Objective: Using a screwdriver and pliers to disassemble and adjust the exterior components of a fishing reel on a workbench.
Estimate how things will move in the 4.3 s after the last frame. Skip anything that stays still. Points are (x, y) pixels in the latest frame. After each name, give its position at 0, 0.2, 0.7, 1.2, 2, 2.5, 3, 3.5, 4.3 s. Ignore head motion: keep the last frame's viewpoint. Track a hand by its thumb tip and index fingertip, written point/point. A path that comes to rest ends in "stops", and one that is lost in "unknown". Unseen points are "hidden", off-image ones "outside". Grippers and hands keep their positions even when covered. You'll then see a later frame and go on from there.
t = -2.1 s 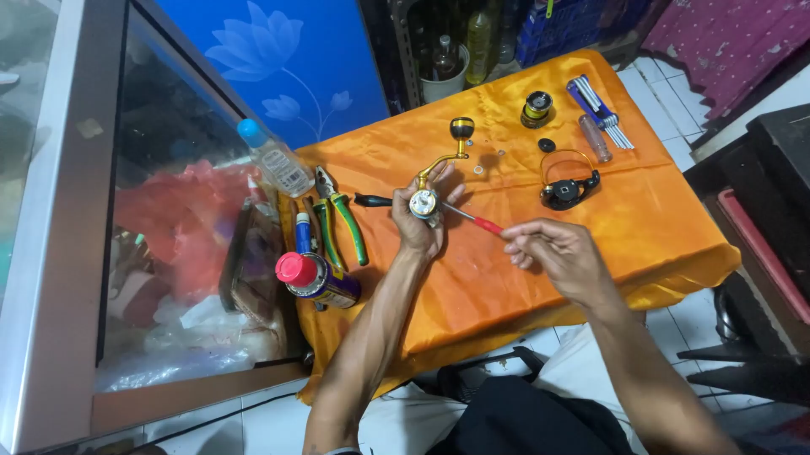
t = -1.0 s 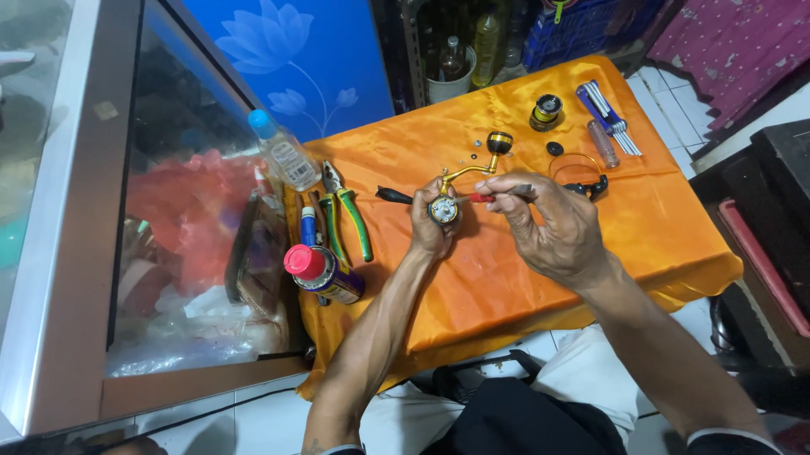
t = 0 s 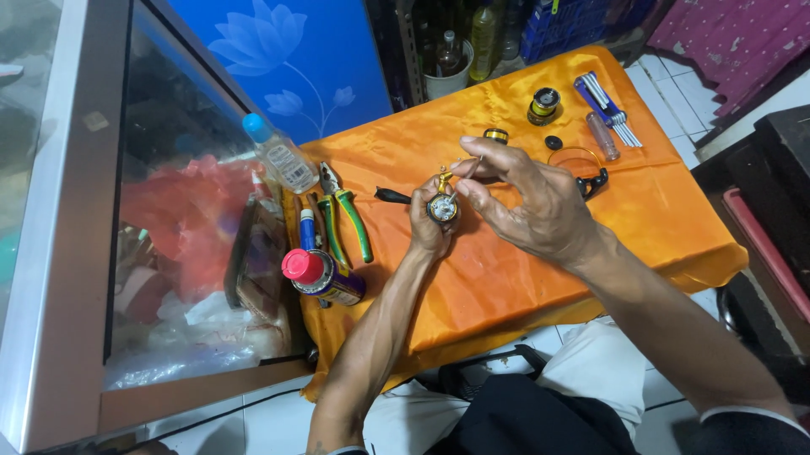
right hand: (461, 183)/(460, 140) (469, 181)/(469, 132) (477, 183)/(482, 133) (477, 184)/(496, 124) (472, 192)/(481, 128) (467, 201)/(470, 152) (462, 198)/(475, 136) (461, 198)/(448, 176) (464, 194)/(502, 138)

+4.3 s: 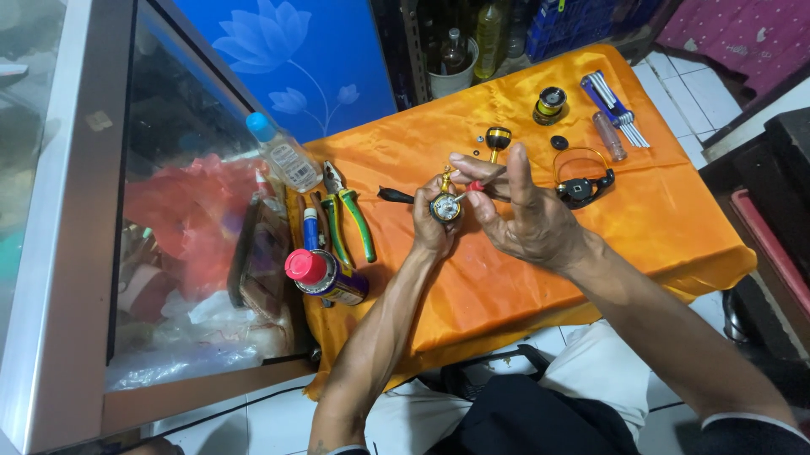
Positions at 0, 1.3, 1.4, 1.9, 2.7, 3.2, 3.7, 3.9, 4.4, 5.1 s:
right hand: (468, 195)/(507, 138) (454, 192)/(450, 175) (462, 191)/(452, 179) (460, 195)/(462, 172) (462, 194)/(456, 175) (475, 189)/(463, 173) (474, 188)/(472, 159) (469, 195)/(465, 180) (480, 196)/(459, 188) (471, 200)/(484, 188)

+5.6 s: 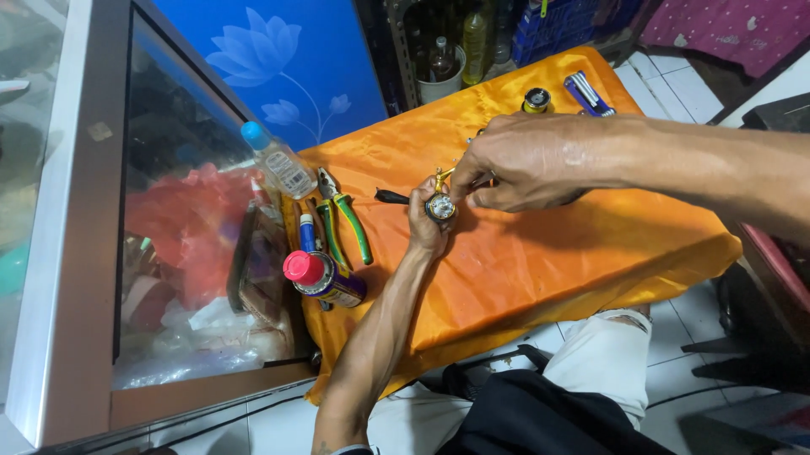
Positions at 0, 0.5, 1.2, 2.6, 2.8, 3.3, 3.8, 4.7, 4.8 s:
right hand: (470, 202)/(466, 210) (486, 188)/(489, 196) (465, 175)/(475, 184) (474, 176)/(483, 187) (482, 182)/(487, 182) (470, 183)/(463, 186) (478, 178)/(473, 186) (486, 184)/(484, 185) (484, 176)/(486, 185)

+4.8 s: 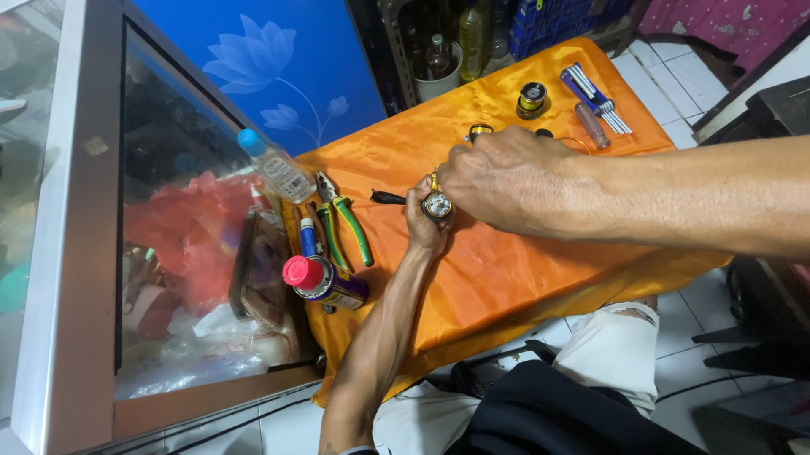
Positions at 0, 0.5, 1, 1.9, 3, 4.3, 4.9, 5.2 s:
right hand: (478, 173)/(481, 182) (466, 177)/(481, 193) (468, 185)/(483, 192) (481, 184)/(497, 193) (484, 165)/(480, 165) (451, 171)/(460, 181) (448, 183)/(450, 188) (445, 189)/(447, 196)

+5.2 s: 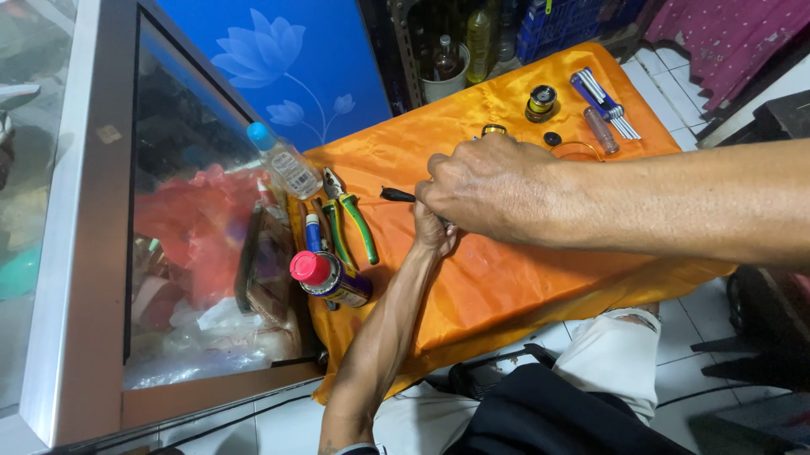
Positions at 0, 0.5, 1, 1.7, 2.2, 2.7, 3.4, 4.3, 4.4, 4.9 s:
fishing reel body with gold crank: (439, 211) (439, 211) (439, 212) (442, 209) (445, 207) (446, 204) (441, 207) (436, 197) (434, 193) (432, 192)
red-handled screwdriver: hidden hidden hidden hidden hidden hidden hidden (439, 170) (435, 167) (436, 153)
left hand: (441, 184)/(452, 195) (439, 182)/(453, 193) (435, 182)/(454, 190) (428, 194)/(446, 199) (405, 248)/(420, 250) (405, 257)/(417, 258) (440, 185)/(448, 184) (433, 181)/(437, 183) (432, 178)/(434, 182) (424, 177)/(427, 183)
right hand: (457, 188)/(458, 195) (473, 183)/(477, 191) (460, 185)/(473, 194) (471, 181)/(475, 186) (511, 165)/(501, 160) (505, 166)/(499, 150) (454, 193)/(450, 188) (449, 166)/(457, 97) (443, 168)/(454, 100) (427, 165)/(429, 116)

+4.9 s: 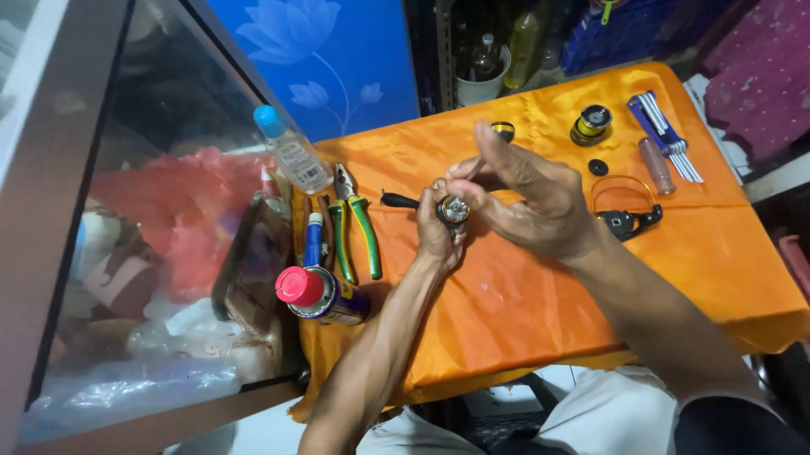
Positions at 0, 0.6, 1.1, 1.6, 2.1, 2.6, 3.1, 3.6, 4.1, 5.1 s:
red-handled screwdriver: (470, 174) (479, 167) (477, 174) (482, 174) (481, 172) (480, 180) (488, 183) (481, 182) (476, 185) (477, 176)
right hand: (455, 185)/(470, 129) (478, 175)/(518, 119) (476, 181)/(517, 126) (475, 182)/(523, 119) (477, 181)/(525, 118) (472, 189)/(531, 120) (485, 187)/(542, 118) (473, 192)/(526, 126) (480, 185)/(523, 118) (485, 175)/(464, 159)

